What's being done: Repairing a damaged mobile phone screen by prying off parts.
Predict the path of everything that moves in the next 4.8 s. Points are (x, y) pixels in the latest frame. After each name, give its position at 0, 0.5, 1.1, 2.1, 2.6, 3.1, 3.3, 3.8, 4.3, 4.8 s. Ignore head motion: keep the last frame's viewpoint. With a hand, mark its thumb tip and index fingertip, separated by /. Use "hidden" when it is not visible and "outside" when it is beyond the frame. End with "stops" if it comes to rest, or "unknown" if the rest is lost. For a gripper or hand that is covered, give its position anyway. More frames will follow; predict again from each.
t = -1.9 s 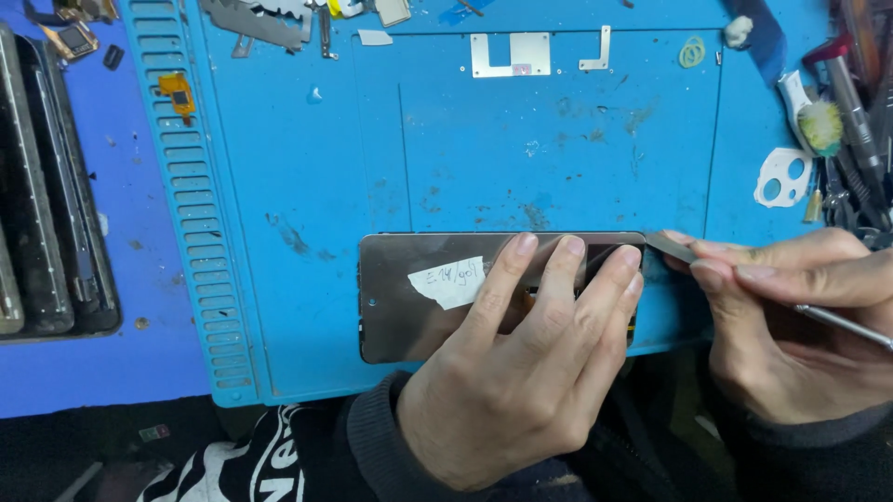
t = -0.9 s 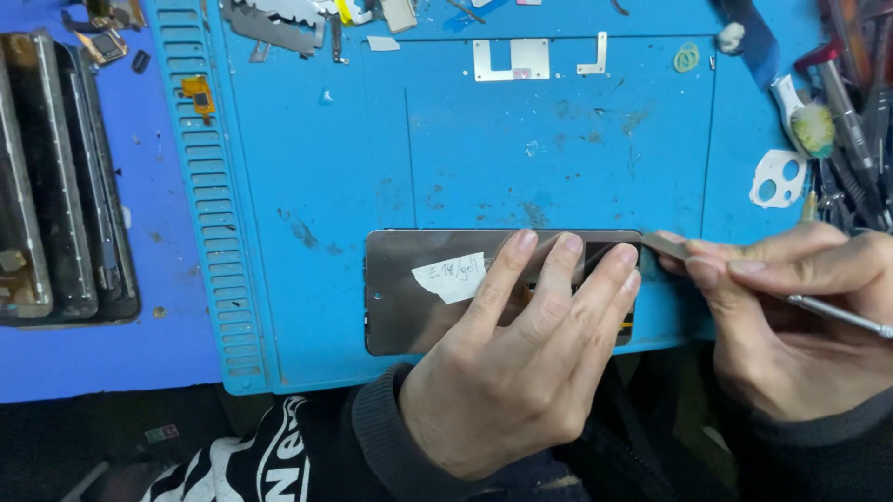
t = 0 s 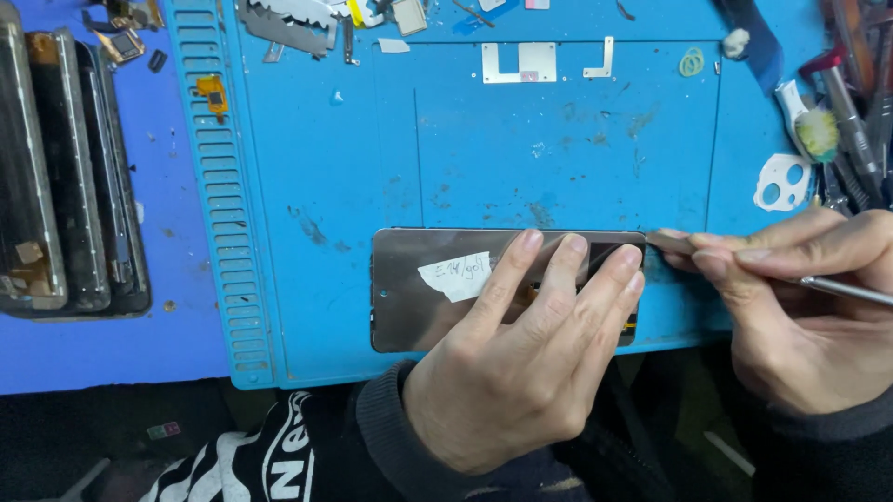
metal scalpel-style pry tool: (801, 280) (797, 245) (807, 255) (792, 283) (807, 302) (815, 310) (812, 315) (819, 314) (816, 312) (812, 308)
left hand: (615, 323)/(629, 269) (606, 324)/(626, 269) (601, 326)/(628, 273) (612, 321)/(632, 268) (610, 338)/(637, 275) (618, 337)/(643, 279) (618, 333)/(645, 277) stops
right hand: (711, 239)/(764, 253) (711, 218)/(759, 221) (711, 227)/(741, 242) (707, 250)/(766, 272) (711, 246)/(772, 277) (710, 259)/(775, 269) (710, 262)/(770, 275) stops

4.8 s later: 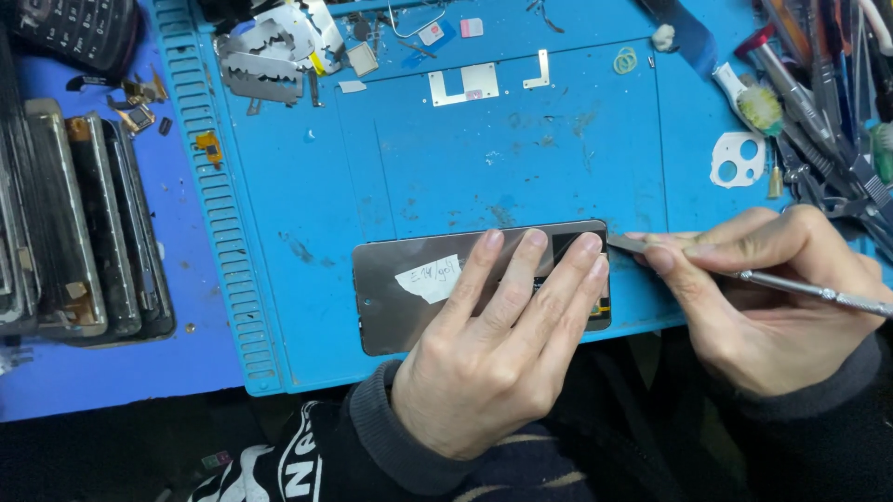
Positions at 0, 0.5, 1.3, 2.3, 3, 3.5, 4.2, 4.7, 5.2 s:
metal scalpel-style pry tool: (756, 278) (747, 249) (611, 211) (684, 198) (738, 227) (738, 249) (738, 287) (729, 334) (732, 336)
left hand: (579, 314)/(592, 258) (576, 334)/(606, 277) (559, 352)/(587, 289) (552, 355)/(590, 295) (551, 340)/(593, 284) (567, 313)/(595, 268) (574, 302)/(591, 254) stops
right hand: (664, 245)/(716, 255) (707, 239)/(696, 229) (608, 232)/(622, 211) (668, 225)/(699, 205) (715, 238)/(749, 228) (852, 250)/(773, 237) (673, 258)/(694, 268) (646, 273)/(696, 271) (641, 268)/(690, 285)

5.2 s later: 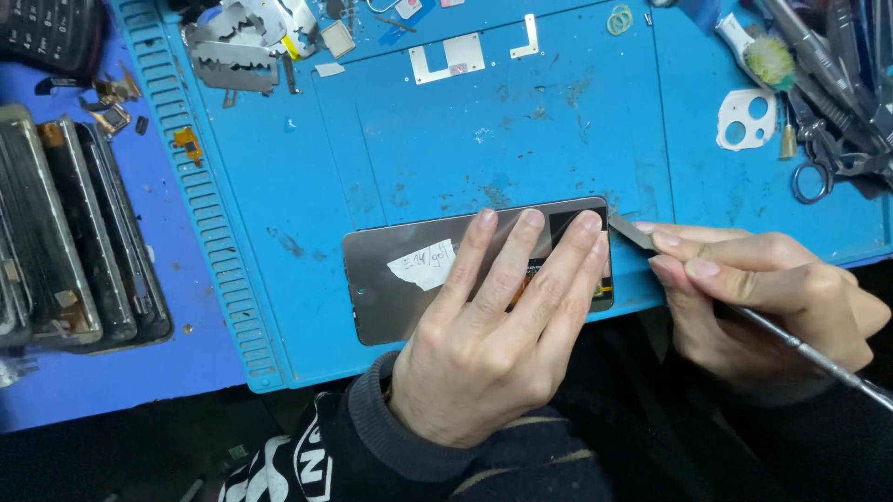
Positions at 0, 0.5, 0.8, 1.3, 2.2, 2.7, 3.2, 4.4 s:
metal scalpel-style pry tool: (754, 318) (751, 331) (753, 319) (835, 271) (631, 212) (632, 202) (765, 160) (884, 168)
left hand: (580, 291)/(600, 239) (576, 293)/(596, 240) (575, 293)/(599, 242) (580, 293)/(598, 245) (583, 304)/(602, 251) (575, 305)/(591, 256) (575, 307)/(597, 259) (582, 322)/(608, 260)
right hand: (654, 248)/(706, 264) (639, 257)/(695, 264) (644, 240)/(696, 257) (793, 237)/(815, 236) (626, 218)/(634, 188) (626, 210)/(638, 186) (735, 172)/(766, 157) (757, 173)/(816, 131)

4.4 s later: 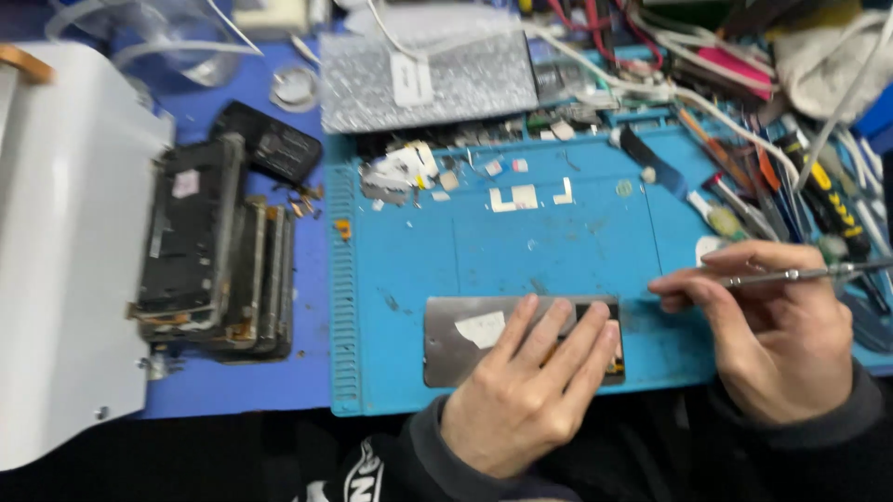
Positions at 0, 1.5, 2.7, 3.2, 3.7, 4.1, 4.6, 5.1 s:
metal scalpel-style pry tool: (774, 278) (729, 300) (729, 305) (722, 286) (722, 280) (708, 273) (729, 277) (755, 243)
left hand: (588, 371)/(605, 324) (600, 346)/(598, 314) (596, 352)/(599, 315) (592, 352)/(597, 315) (594, 352)/(596, 316) (597, 352)/(598, 317) (601, 363)/(602, 324) (597, 353)/(608, 328)
right hand: (702, 278)/(730, 253) (673, 287)/(684, 293) (672, 294)/(683, 296) (667, 285)/(669, 292) (664, 280)/(675, 281) (655, 279)/(667, 270) (677, 291)/(693, 280) (673, 278)/(681, 262)

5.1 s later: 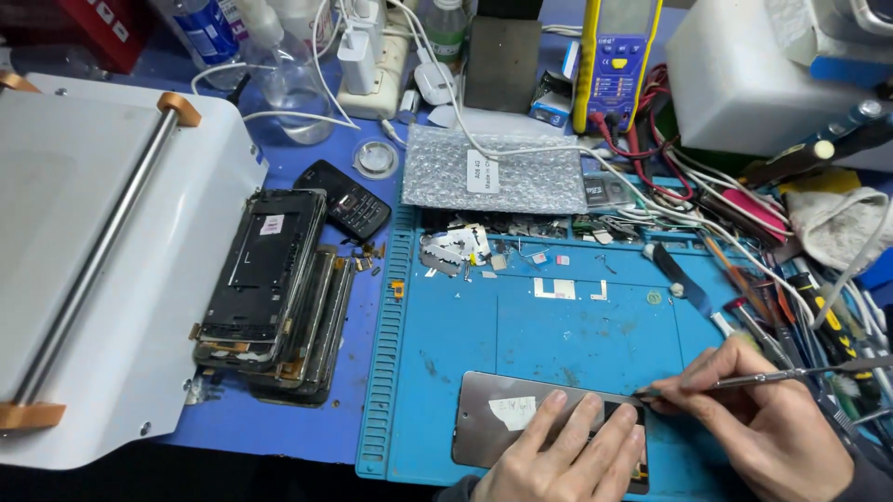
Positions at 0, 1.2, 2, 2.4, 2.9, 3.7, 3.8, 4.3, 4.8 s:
metal scalpel-style pry tool: (760, 378) (767, 390) (720, 395) (725, 392) (704, 390) (727, 394) (712, 391) (715, 390) (700, 390)
left hand: (619, 462)/(631, 438) (616, 465)/(625, 437) (604, 447)/(611, 408) (607, 447)/(614, 413) (608, 454)/(615, 415) (609, 454)/(616, 417) (609, 454)/(616, 419) (607, 455)/(613, 414) (606, 454)/(611, 412)
right hand: (686, 398)/(694, 384) (678, 406)/(684, 394) (668, 393)/(684, 381) (667, 390)/(682, 381) (650, 386)/(669, 381) (664, 391)/(676, 394) (657, 386)/(674, 383) (652, 392)/(669, 390) (644, 386)/(666, 379)

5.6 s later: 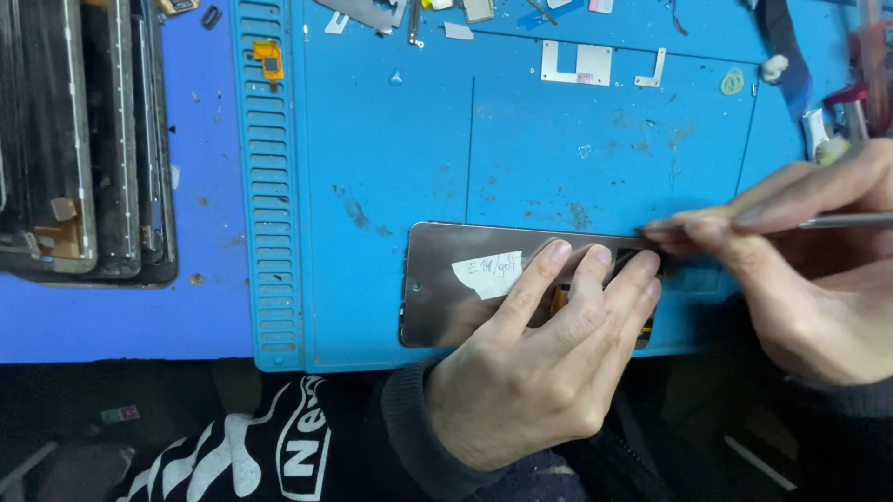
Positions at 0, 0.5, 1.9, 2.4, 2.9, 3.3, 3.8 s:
metal scalpel-style pry tool: (812, 222) (831, 235) (819, 234) (840, 238) (827, 235) (832, 236) (823, 233)
right hand: (715, 217)/(744, 222) (729, 219)/(771, 222) (709, 220)/(763, 222) (711, 224)/(763, 219) (709, 219)/(759, 216) (725, 220)/(760, 229) (712, 217)/(762, 215)

